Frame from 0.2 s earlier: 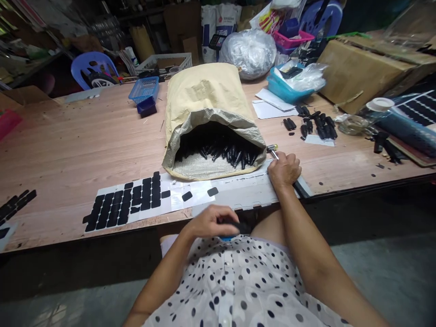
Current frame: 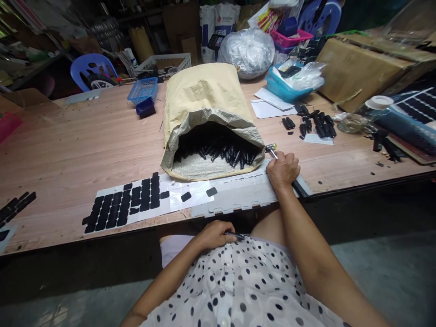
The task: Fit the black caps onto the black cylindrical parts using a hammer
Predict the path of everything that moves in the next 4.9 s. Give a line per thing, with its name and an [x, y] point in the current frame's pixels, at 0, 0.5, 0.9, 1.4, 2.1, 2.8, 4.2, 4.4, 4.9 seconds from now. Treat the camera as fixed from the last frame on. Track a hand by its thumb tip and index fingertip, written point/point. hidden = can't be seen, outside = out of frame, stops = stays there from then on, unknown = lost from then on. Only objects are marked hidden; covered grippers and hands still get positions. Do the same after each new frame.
small hammer with black handle: [278, 161] [277, 160] [276, 160] [276, 160] [276, 160] [274, 160] [276, 159] [283, 155] [240, 192]
pile of black cylindrical parts: [220, 150] [220, 150] [220, 150] [219, 151] [210, 157] [203, 157] [209, 157] stops
left hand: [235, 239]/[235, 237] [232, 214]/[236, 212] [192, 147]/[184, 143] [191, 144]/[186, 145] [251, 161]/[253, 153] [232, 163]/[233, 159] [224, 190]/[225, 185] stops
right hand: [273, 160]/[274, 154] [273, 160]/[274, 154] [272, 159]/[272, 154] [272, 160]/[272, 155] [272, 159]/[272, 155] [271, 159]/[272, 154] [273, 159]/[273, 155] [282, 160]/[280, 154] [242, 196]/[234, 187]

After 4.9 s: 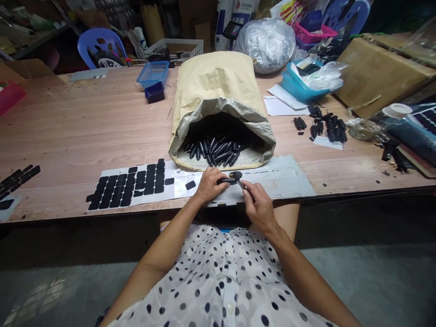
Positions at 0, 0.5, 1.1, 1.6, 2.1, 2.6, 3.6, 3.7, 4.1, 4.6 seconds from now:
small hammer with black handle: [243, 186] [240, 187] [298, 161] [290, 156] [290, 157] [289, 158] [297, 153] [296, 157] [239, 188] [246, 184]
left hand: [227, 183]/[229, 179] [228, 183]/[230, 180] [230, 186]/[228, 181] [230, 183]/[228, 182] [231, 220]/[229, 215] [236, 190]/[237, 188] [227, 184]/[228, 179] stops
right hand: [245, 190]/[238, 181] [243, 191]/[235, 182] [292, 170]/[293, 158] [288, 159]/[287, 152] [286, 159]/[287, 152] [285, 159]/[286, 152] [296, 160]/[295, 149] [291, 164]/[290, 153] [239, 192]/[233, 181] [245, 188]/[238, 177]

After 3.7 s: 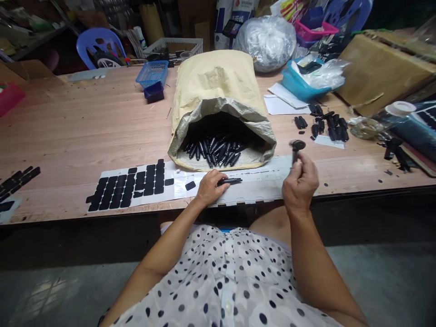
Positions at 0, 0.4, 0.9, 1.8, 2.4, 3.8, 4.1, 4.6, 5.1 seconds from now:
small hammer with black handle: [296, 156] [238, 188] [246, 184] [288, 161] [286, 162] [285, 162] [286, 162] [264, 174] [247, 184]
left hand: [226, 184]/[227, 179] [226, 182]/[229, 180] [227, 182]/[229, 179] [229, 186]/[228, 184] [225, 217]/[224, 214] [218, 177]/[222, 172] [222, 185]/[226, 180] [227, 183]/[228, 179] [228, 182]/[231, 179]
right hand: [291, 164]/[290, 152] [239, 192]/[232, 182] [244, 189]/[238, 177] [286, 163]/[285, 156] [283, 164]/[284, 157] [281, 163]/[282, 157] [283, 163]/[283, 156] [263, 177]/[259, 168] [245, 187]/[238, 178]

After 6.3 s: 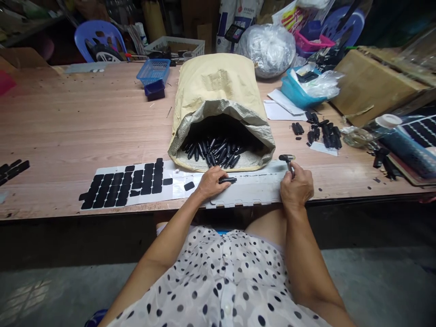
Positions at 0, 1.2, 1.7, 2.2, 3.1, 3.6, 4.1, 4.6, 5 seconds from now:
small hammer with black handle: [291, 169] [281, 171] [280, 170] [283, 168] [236, 184] [264, 174] [280, 165] stops
black cylindrical part: hidden hidden [202, 159] [221, 180] [222, 180] [224, 181] [224, 181] [241, 228] hidden
left hand: [227, 183]/[227, 180] [225, 191]/[225, 191] [201, 163]/[200, 161] [220, 184]/[224, 180] [223, 183]/[228, 180] [222, 184]/[226, 180] [223, 183]/[223, 181] [238, 227]/[240, 225] [226, 224]/[228, 215]
right hand: [288, 173]/[287, 164] [278, 173]/[277, 165] [278, 172]/[277, 165] [283, 173]/[280, 164] [239, 188]/[231, 179] [263, 177]/[259, 166] [278, 165]/[276, 159] stops

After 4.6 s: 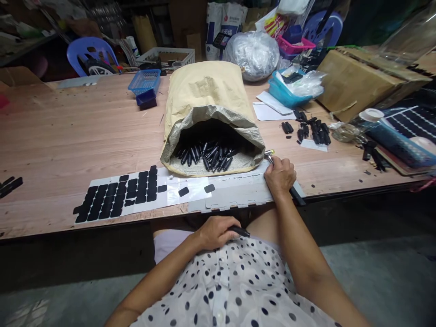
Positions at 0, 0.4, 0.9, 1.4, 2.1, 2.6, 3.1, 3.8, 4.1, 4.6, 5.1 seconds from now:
small hammer with black handle: [274, 164] [273, 164] [273, 165] [273, 164] [271, 165] [229, 187] [234, 187] [272, 164] stops
black cylindrical part: hidden hidden [203, 160] [208, 175] [223, 183] [218, 183] [222, 184] [224, 186] [238, 231] hidden hidden
left hand: [236, 230]/[238, 227] [225, 227]/[227, 218] [208, 163]/[206, 168] [207, 178]/[207, 177] [220, 187]/[221, 183] [220, 187]/[222, 186] [220, 187]/[222, 183] [226, 192]/[223, 189] [236, 234]/[236, 234] [231, 234]/[233, 229] [214, 160]/[211, 160]
right hand: [271, 165]/[270, 158] [270, 165]/[269, 158] [270, 165]/[268, 158] [270, 165]/[269, 158] [268, 171]/[265, 160] [234, 191]/[224, 183] [241, 190]/[232, 182] [271, 164]/[269, 158] stops

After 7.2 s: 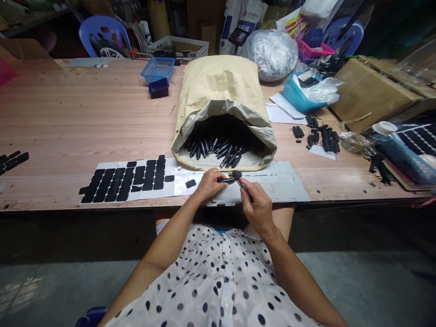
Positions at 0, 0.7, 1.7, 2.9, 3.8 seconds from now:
small hammer with black handle: [242, 185] [258, 180] [292, 184] stops
black cylindrical part: [228, 180] [225, 180] [226, 197] [228, 200] [222, 209]
left hand: [225, 184]/[228, 183] [224, 183]/[226, 182] [229, 195]/[227, 203] [226, 203]/[222, 199] [226, 196]/[227, 201]
right hand: [242, 189]/[234, 178] [257, 184]/[252, 173] [225, 195]/[221, 195] [225, 202]/[224, 205] [217, 212]/[223, 213]

